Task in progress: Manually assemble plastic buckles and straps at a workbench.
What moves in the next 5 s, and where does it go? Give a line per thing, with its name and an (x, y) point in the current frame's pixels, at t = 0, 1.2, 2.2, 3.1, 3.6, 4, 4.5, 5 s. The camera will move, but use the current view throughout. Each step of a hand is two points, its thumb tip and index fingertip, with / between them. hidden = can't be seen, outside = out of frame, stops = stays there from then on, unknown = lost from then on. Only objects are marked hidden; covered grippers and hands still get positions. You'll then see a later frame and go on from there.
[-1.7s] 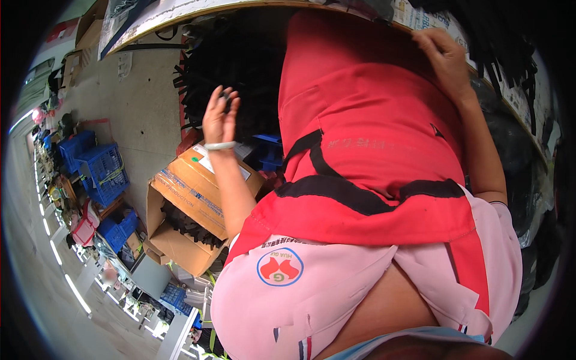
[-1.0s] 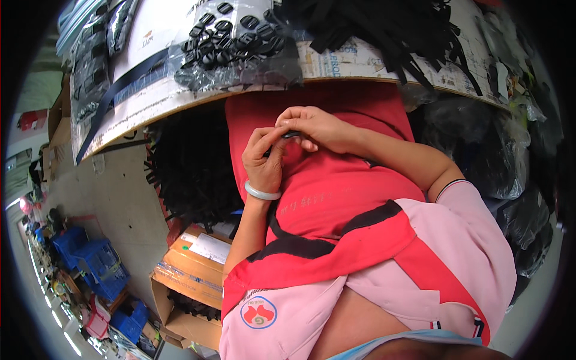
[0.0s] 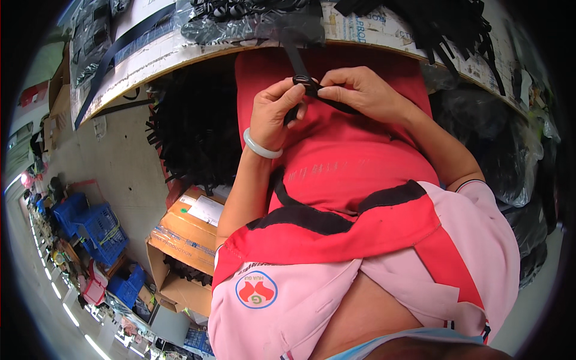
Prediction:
black plastic buckle: (303, 81) (295, 84) (296, 80) (199, 146) hidden hidden hidden hidden
black webbing strap: (313, 90) (302, 93) (310, 97) (233, 123) hidden hidden hidden hidden
black plastic buckle: hidden hidden hidden hidden (283, 102) (256, 91) (282, 97) (292, 95)
black plastic buckle: hidden hidden hidden hidden hidden (266, 123) (279, 116) (285, 119)
left hand: (299, 89)/(311, 83) (279, 86)/(293, 83) (293, 86)/(292, 80) (180, 158)/(178, 150) (271, 99)/(275, 87) (251, 95)/(261, 92) (273, 99)/(281, 96) (282, 98)/(295, 96)
right hand: (324, 91)/(323, 92) (308, 77)/(304, 78) (312, 97)/(328, 106) (293, 87)/(297, 93) (291, 98)/(293, 101) (338, 19)/(338, 9) (388, 31)/(385, 21) (359, 13)/(363, 10)

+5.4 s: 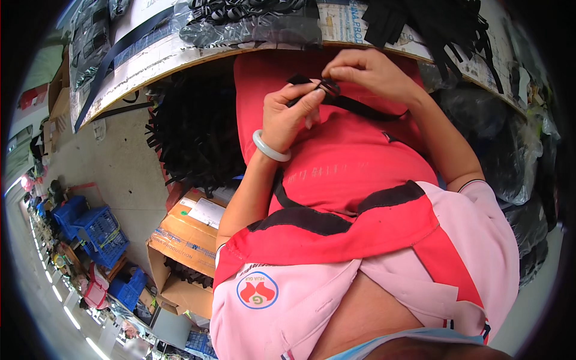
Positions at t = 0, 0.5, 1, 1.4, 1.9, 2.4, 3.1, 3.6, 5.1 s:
black plastic buckle: (328, 88) (292, 76) (297, 75) (301, 80) (289, 73) (302, 80) hidden hidden hidden
black webbing strap: (358, 108) (318, 99) (318, 94) (310, 99) (305, 78) (308, 90) hidden hidden hidden
black plastic buckle: hidden hidden hidden hidden hidden hidden (189, 144) (276, 81) (288, 77)
black webbing strap: hidden hidden hidden hidden hidden hidden hidden (314, 103) (305, 90)
left hand: (320, 96)/(322, 86) (288, 85)/(294, 82) (299, 88)/(297, 79) (297, 89)/(296, 78) (289, 80)/(292, 74) (294, 86)/(294, 76) (190, 140)/(184, 128) (284, 86)/(290, 76) (285, 84)/(284, 75)
right hand: (336, 79)/(332, 80) (312, 85)/(315, 92) (315, 76)/(314, 86) (309, 69)/(305, 73) (319, 77)/(311, 69) (311, 75)/(308, 75) outside (298, 88)/(303, 96) (307, 84)/(308, 77)

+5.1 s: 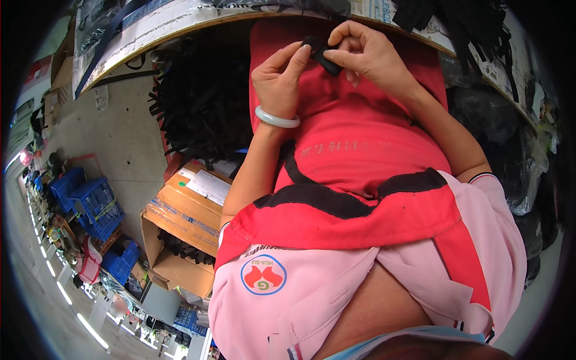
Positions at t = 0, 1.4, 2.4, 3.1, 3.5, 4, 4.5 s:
handful of black plastic buckles: hidden outside outside (327, 57) (327, 71) (333, 71) (327, 59)
black plastic buckle: hidden hidden hidden (361, 38) (346, 47) (358, 61) (357, 53)
left hand: (306, 51)/(305, 43) outside outside (329, 28)/(343, 39) (336, 48)/(346, 56) (349, 57)/(357, 62) (350, 59)/(351, 52)
right hand: (330, 53)/(331, 48) (323, 67)/(323, 70) (331, 54)/(329, 57) (370, 29)/(367, 35) (374, 22)/(373, 23) outside outside

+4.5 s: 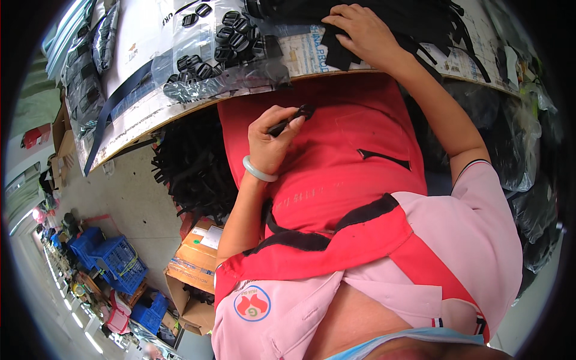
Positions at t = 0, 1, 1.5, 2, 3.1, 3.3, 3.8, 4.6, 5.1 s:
handful of black plastic buckles: (281, 127) (273, 139) (284, 107) (276, 104) (176, 106) (115, 204) (201, 167) (213, 179) (240, 163)
black plastic buckle: (305, 112) (287, 113) (313, 91) (293, 79) (166, 56) (72, 174) (200, 127) (222, 150) (253, 135)
black webbing strap: hidden (313, 67) (331, 86) (315, 64) (218, 56) (192, 73) (262, 129) (243, 140) (270, 126)
pile of black webbing straps: (373, 18) (369, 30) (374, 55) (364, 46) (369, 30) (378, 38) (375, 55) stops
left hand: (300, 120)/(300, 113) (282, 122)/(286, 115) (308, 105)/(305, 94) (290, 89)/(288, 79) (168, 82)/(175, 71) (80, 212)/(82, 141) (193, 142)/(205, 130) (218, 162)/(222, 150) (250, 146)/(254, 135)
right hand: (339, 34)/(331, 21) (330, 101)/(326, 99) (337, 89)/(332, 73) (377, 98)/(371, 71) (414, 76)/(414, 59) (368, 11)/outside (292, 94)/(283, 86) (299, 118)/(290, 118) (321, 138)/(301, 116)

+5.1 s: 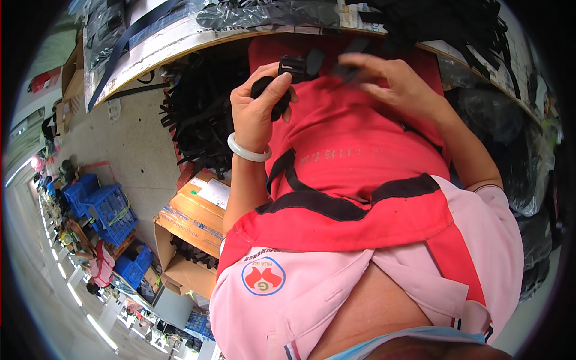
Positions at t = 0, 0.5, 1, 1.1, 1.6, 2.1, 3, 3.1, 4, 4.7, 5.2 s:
handful of black plastic buckles: (271, 95) (272, 94) (268, 93) (270, 91) (278, 84) (286, 82) (289, 86) (292, 82) (261, 115) (272, 124) (278, 99)
black plastic buckle: (292, 68) (288, 68) (284, 65) (286, 62) (291, 49) (295, 48) (304, 56) (307, 56) (284, 94) hidden hidden
black webbing strap: (313, 63) (307, 59) (315, 76) (318, 76) (317, 60) (322, 72) (324, 93) (326, 85) (287, 79) hidden hidden
black webbing strap: (353, 59) (342, 64) (361, 57) (371, 50) (358, 42) (349, 30) (348, 41) (352, 51) (307, 36) (298, 63) (313, 51)
black plastic buckle: hidden hidden hidden hidden hidden hidden hidden hidden hidden (276, 95) (283, 68)
left hand: (288, 78)/(292, 70) (284, 76)/(289, 71) (280, 73)/(284, 66) (282, 70)/(288, 64) (287, 61)/(291, 54) (297, 62)/(297, 54) (295, 64)/(303, 61) (299, 62)/(308, 59) (272, 95)/(275, 88) (280, 105)/(283, 99) (288, 79)/(280, 70)
right hand: (362, 91)/(345, 65) (340, 83)/(332, 58) (357, 64)/(352, 60) (357, 57)/(345, 54) (331, 47)/(326, 35) (322, 49)/(315, 59) (315, 59)/(311, 49) (322, 62)/(320, 54) (289, 59)/(296, 68) (280, 85)/(287, 88) (290, 62)/(294, 73)

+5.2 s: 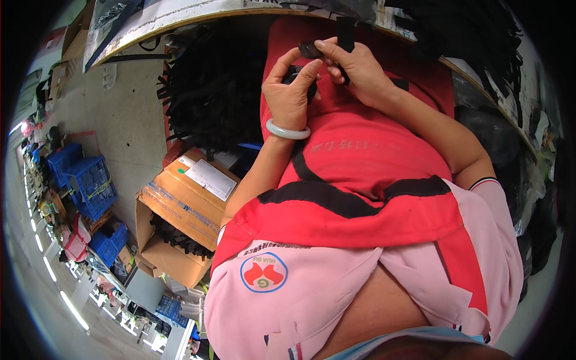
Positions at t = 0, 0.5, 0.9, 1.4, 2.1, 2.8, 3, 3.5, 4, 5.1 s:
handful of black plastic buckles: (300, 81) (301, 83) (297, 77) (301, 75) (308, 79) (219, 133) (212, 142) (283, 100) (307, 91) (303, 64)
black webbing strap: (346, 40) (342, 36) (336, 63) (342, 68) (334, 62) (285, 66) hidden hidden hidden hidden
black plastic buckle: (311, 50) (302, 44) (310, 45) (319, 45) (315, 45) (231, 96) hidden hidden hidden hidden
black plastic buckle: hidden hidden hidden hidden hidden hidden hidden (321, 60) (313, 64) (327, 40)
left hand: (315, 62)/(307, 52) (300, 57)/(302, 54) (307, 59)/(308, 56) (311, 59)/(312, 50) (313, 54)/(313, 49) (224, 110)/(225, 98) (215, 116)/(204, 94) (293, 80)/(296, 66) (304, 62)/(316, 65) (329, 54)/(328, 49)
right hand: (320, 46)/(320, 58) (341, 33)/(332, 43) (323, 46)/(321, 63) (334, 28)/(323, 35) (334, 50)/(335, 45) (315, 40)/(316, 48) (297, 75)/(297, 75) (328, 57)/(326, 63) (404, 51)/(404, 46) (357, 47)/(355, 59)

